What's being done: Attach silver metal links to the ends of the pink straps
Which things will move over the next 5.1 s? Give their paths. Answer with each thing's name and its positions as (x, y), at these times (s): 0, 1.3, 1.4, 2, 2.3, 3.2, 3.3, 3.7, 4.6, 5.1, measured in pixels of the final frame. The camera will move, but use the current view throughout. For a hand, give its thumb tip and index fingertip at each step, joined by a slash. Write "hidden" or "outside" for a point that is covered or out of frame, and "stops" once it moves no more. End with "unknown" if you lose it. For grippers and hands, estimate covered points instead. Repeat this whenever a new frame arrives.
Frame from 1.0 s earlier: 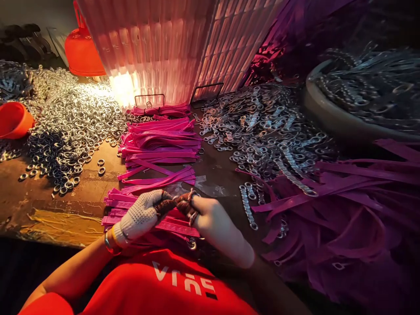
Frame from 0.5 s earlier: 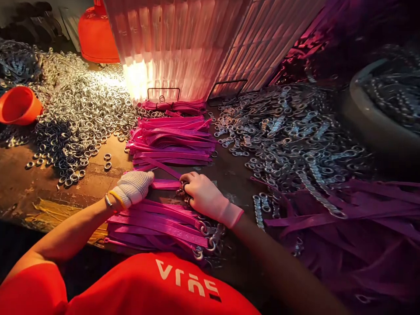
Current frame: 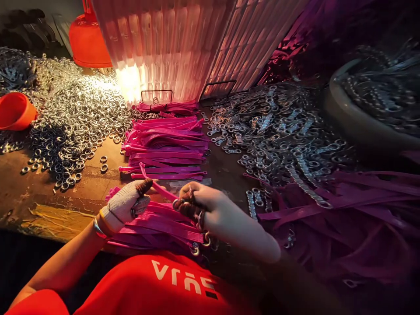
pink strap: (161, 190) (184, 219) (181, 216) (174, 219) (165, 207) hidden hidden hidden hidden hidden
silver metal link: (186, 203) (188, 215) (187, 216) (196, 217) (197, 208) hidden hidden hidden hidden hidden
silver metal link: hidden hidden hidden hidden hidden (185, 208) (185, 210) (181, 216) (192, 206) (205, 213)
left hand: (152, 180)/(156, 187) (181, 222)/(176, 230) (182, 221)/(175, 229) (165, 224)/(170, 223) (151, 179)/(155, 188) (187, 208)/(183, 215) (190, 209)/(184, 217) (185, 212)/(177, 223) (138, 182)/(142, 180) (130, 177)/(137, 174)
right hand: (179, 201)/(187, 213) (194, 224)/(188, 220) (194, 227)/(189, 221) (202, 226)/(201, 222) (223, 181)/(221, 179) (193, 210)/(184, 206) (194, 213)/(191, 216) (191, 229)/(190, 227) (189, 206)/(182, 199) (215, 223)/(200, 199)

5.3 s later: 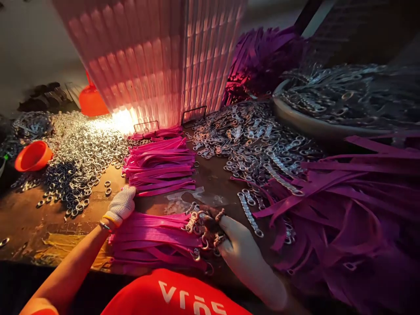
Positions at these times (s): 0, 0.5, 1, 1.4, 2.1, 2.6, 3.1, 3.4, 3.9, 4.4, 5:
pink strap: (161, 190) (134, 204) (167, 200) (175, 195) (165, 192) (162, 214) hidden hidden hidden hidden hidden
silver metal link: (210, 224) (152, 212) (170, 209) (179, 217) (179, 223) (196, 216) hidden hidden hidden hidden hidden
silver metal link: hidden hidden hidden hidden hidden hidden (240, 162) (211, 178) (180, 219) (178, 227) (159, 209)
left hand: (129, 199)/(136, 195) (145, 202)/(144, 195) (162, 201)/(159, 217) (173, 223)/(176, 227) (174, 223)/(174, 231) (141, 203)/(145, 200) (173, 202)/(180, 198) (168, 202)/(169, 208) (174, 214)/(178, 223) (175, 233)/(172, 235) (153, 205)/(153, 212)
right hand: (217, 230)/(198, 212) (150, 218)/(140, 210) (183, 219)/(172, 217) (190, 223)/(185, 223) (188, 231)/(187, 226) (217, 193)/(218, 191) (242, 160)/(240, 161) (215, 182)/(202, 174) (189, 220)/(178, 207) (184, 232)/(185, 239) (163, 211)/(165, 216)

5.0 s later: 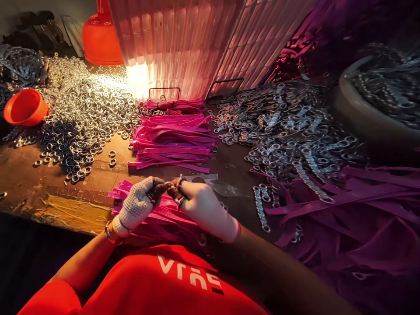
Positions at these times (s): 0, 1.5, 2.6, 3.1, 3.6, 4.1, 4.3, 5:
pink strap: hidden (177, 178) (179, 170) (188, 171) (172, 173) (178, 186) (178, 183) hidden
silver metal link: (171, 189) (190, 204) (188, 196) (190, 193) (194, 209) (214, 202) (210, 187) hidden
left hand: (168, 185)/(164, 191) (184, 206)/(178, 212) (189, 194)/(182, 203) (187, 203)/(186, 206) (185, 208)/(182, 215) (152, 180)/(152, 172) (163, 172)/(165, 166) (191, 196)/(183, 175)
right hand: (173, 192)/(175, 196) (195, 205)/(194, 213) (192, 200)/(185, 193) (192, 192)/(186, 190) (195, 214)/(195, 206) (216, 202)/(217, 197) (274, 162)/(276, 160) (206, 199)/(200, 184)

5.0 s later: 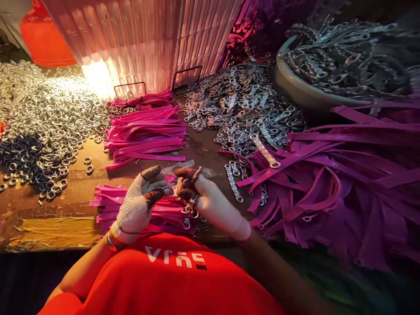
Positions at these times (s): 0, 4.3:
pink strap: (154, 157) (147, 167)
silver metal link: (182, 186) (166, 192)
left hand: (166, 189)/(157, 170) (162, 201)/(161, 207)
right hand: (180, 189)/(173, 176) (174, 198)/(164, 187)

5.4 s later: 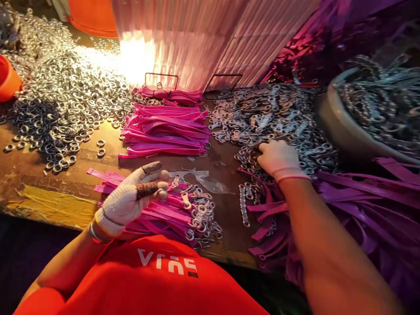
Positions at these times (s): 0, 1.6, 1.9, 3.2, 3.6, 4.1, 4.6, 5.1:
pink strap: hidden hidden hidden (162, 159) (159, 163) (150, 176) (171, 194) (172, 197)
silver metal link: hidden (181, 213) (174, 202) (207, 215) (211, 192) (213, 199) (182, 195) (179, 199)
left hand: (161, 186)/(160, 166) (181, 213)/(176, 193) (178, 191)/(175, 183) (186, 161)/(189, 157) (179, 162)/(186, 159) (188, 171)/(184, 174) (188, 196)/(172, 206) (182, 206)/(179, 211)

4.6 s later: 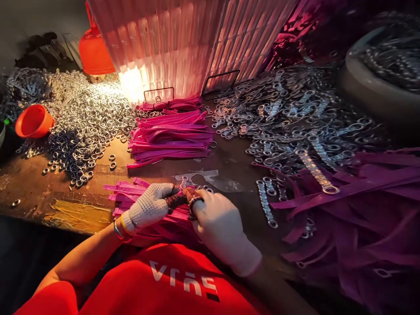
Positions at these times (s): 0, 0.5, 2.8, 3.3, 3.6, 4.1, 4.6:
pink strap: (176, 196) (178, 200) (201, 180) (184, 180) (187, 181) (168, 190) hidden
silver metal link: (185, 196) (185, 200) hidden hidden hidden (209, 206) (201, 188)
left hand: (188, 196)/(176, 207) (186, 206)/(185, 213) unknown
right hand: (200, 207)/(195, 211) (202, 213)/(191, 207) (205, 200)/(207, 199) (190, 205)/(197, 199) (195, 211)/(203, 206) (223, 214)/(226, 212) (257, 143)/(263, 138)

